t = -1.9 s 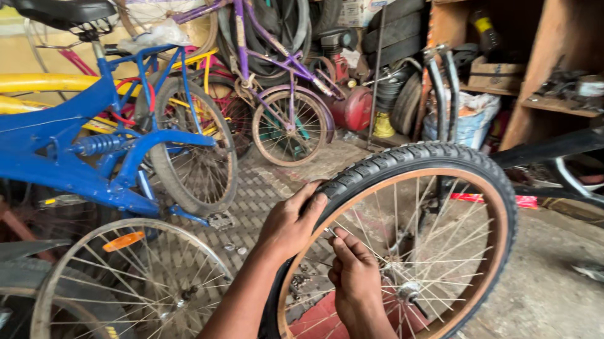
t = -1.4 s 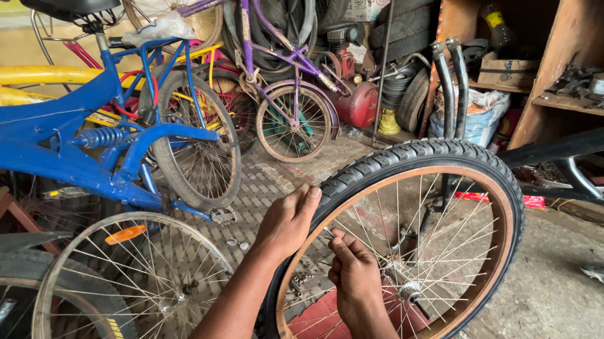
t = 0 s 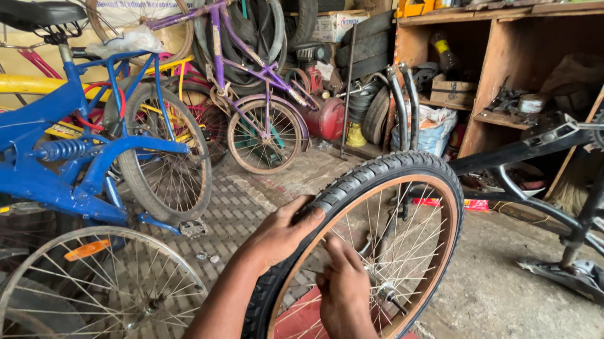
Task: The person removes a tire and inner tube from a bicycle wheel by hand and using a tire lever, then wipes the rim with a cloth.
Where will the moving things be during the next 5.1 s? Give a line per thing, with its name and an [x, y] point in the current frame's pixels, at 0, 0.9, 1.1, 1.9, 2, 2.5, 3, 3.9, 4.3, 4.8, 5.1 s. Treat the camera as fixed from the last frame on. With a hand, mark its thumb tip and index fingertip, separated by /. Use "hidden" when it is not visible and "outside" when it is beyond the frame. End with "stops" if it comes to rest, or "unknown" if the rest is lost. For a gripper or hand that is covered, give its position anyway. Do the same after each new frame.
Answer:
copper-rimmed wheel with black knobby tire: [368, 268] [364, 271] [362, 271] [364, 270] [363, 270] [363, 271] [367, 272] [383, 268] [378, 264] [301, 243] [234, 172]
left hand: [322, 213]/[319, 206] [323, 213]/[323, 209] [324, 213]/[321, 207] [326, 214]/[310, 199] [325, 213]/[318, 205] [329, 213]/[323, 206] [331, 216]/[322, 215] [351, 236]/[337, 198] [354, 234]/[337, 214] [282, 205]/[276, 197] [223, 156]/[205, 146]
right hand: [337, 245]/[328, 240] [332, 250]/[329, 239] [329, 249]/[329, 239] [330, 250]/[332, 243] [331, 250]/[331, 242] [336, 243]/[332, 235] [351, 240]/[331, 241] [353, 241]/[341, 240] [355, 246]/[342, 241] [292, 300]/[299, 273] [313, 272]/[315, 256]

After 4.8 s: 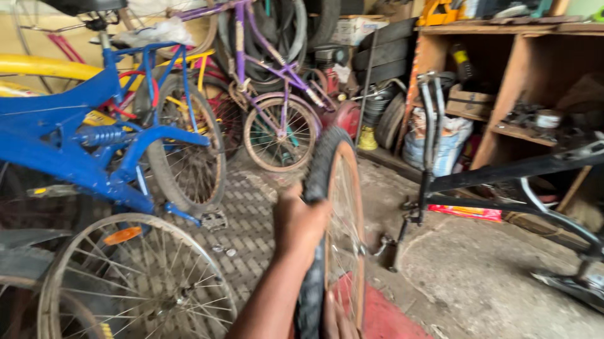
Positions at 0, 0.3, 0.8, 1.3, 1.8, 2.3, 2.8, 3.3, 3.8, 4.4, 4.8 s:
copper-rimmed wheel with black knobby tire: [335, 240] [267, 163] [234, 169] [312, 193] stops
bare silver wheel with orange reflectors: [149, 297] [149, 297] [149, 297] [153, 293] [163, 333] outside [412, 285] [486, 299] [539, 316] [526, 297] [507, 289]
dark dirty cloth: hidden hidden hidden hidden hidden hidden hidden hidden outside outside [525, 314]
left hand: [324, 201]/[317, 194] [262, 151]/[244, 140] [221, 169]/[196, 152] [133, 226]/[109, 210] [129, 248]/[105, 233] [247, 228]/[231, 213] [400, 233]/[388, 213] [489, 247]/[469, 233] [598, 269]/[576, 248] [557, 239]/[548, 235] [537, 251]/[528, 238]
right hand: [324, 294]/[329, 269] [336, 269]/[337, 254] [350, 269]/[352, 262] [384, 235]/[379, 225] [375, 257]/[373, 240] [435, 272]/[435, 251] [526, 268]/[524, 247] outside outside outside [514, 325]/[515, 291]

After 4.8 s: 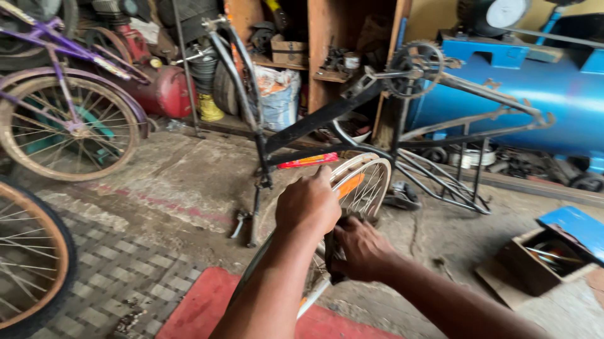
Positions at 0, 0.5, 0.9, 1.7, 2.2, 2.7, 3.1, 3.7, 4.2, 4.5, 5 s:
bare silver wheel with orange reflectors: [321, 235] [308, 248] [308, 246] [317, 248] [317, 249] [317, 249] [315, 248] [302, 243] [276, 253] [268, 249] [275, 249]
dark dirty cloth: [340, 250] [342, 271] [341, 267] [350, 272] [352, 270] [347, 276] [348, 276] [323, 245] [337, 230] [317, 207] [322, 206]
left hand: [330, 194]/[324, 183] [323, 204]/[312, 195] [326, 206]/[313, 196] [324, 208]/[330, 199] [324, 210]/[331, 200] [349, 219]/[330, 211] [351, 216]/[326, 209] [318, 200]/[297, 195] [225, 240]/[201, 215] [220, 235]/[211, 216] [238, 231]/[212, 206]
right hand: [334, 264]/[331, 232] [349, 283]/[342, 262] [339, 285]/[336, 270] [341, 284]/[336, 269] [346, 279]/[342, 268] [338, 275]/[334, 267] [340, 280]/[334, 272] [337, 262]/[326, 250] [348, 208]/[336, 222] [332, 190]/[319, 190] [336, 191]/[326, 193]

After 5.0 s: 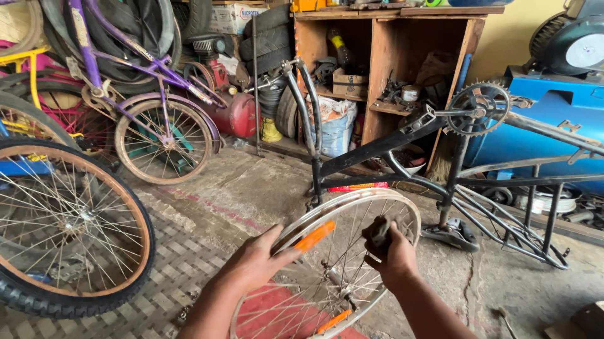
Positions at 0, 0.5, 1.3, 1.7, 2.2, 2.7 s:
bare silver wheel with orange reflectors: [330, 271] [318, 292] [325, 279] [322, 295] [333, 280] [325, 274]
dark dirty cloth: [377, 236] [342, 264] [347, 324] [340, 331] [349, 318] [347, 289]
left hand: [302, 248]/[278, 222] [337, 216]/[321, 211] [331, 217]/[322, 218] [343, 227]/[329, 221] [290, 294]/[278, 278] [340, 245]/[319, 206]
right hand: [393, 223]/[382, 224] [351, 254]/[347, 247] [348, 320]/[354, 314] [335, 330]/[348, 323] [341, 316]/[350, 317] [346, 316]/[352, 303]

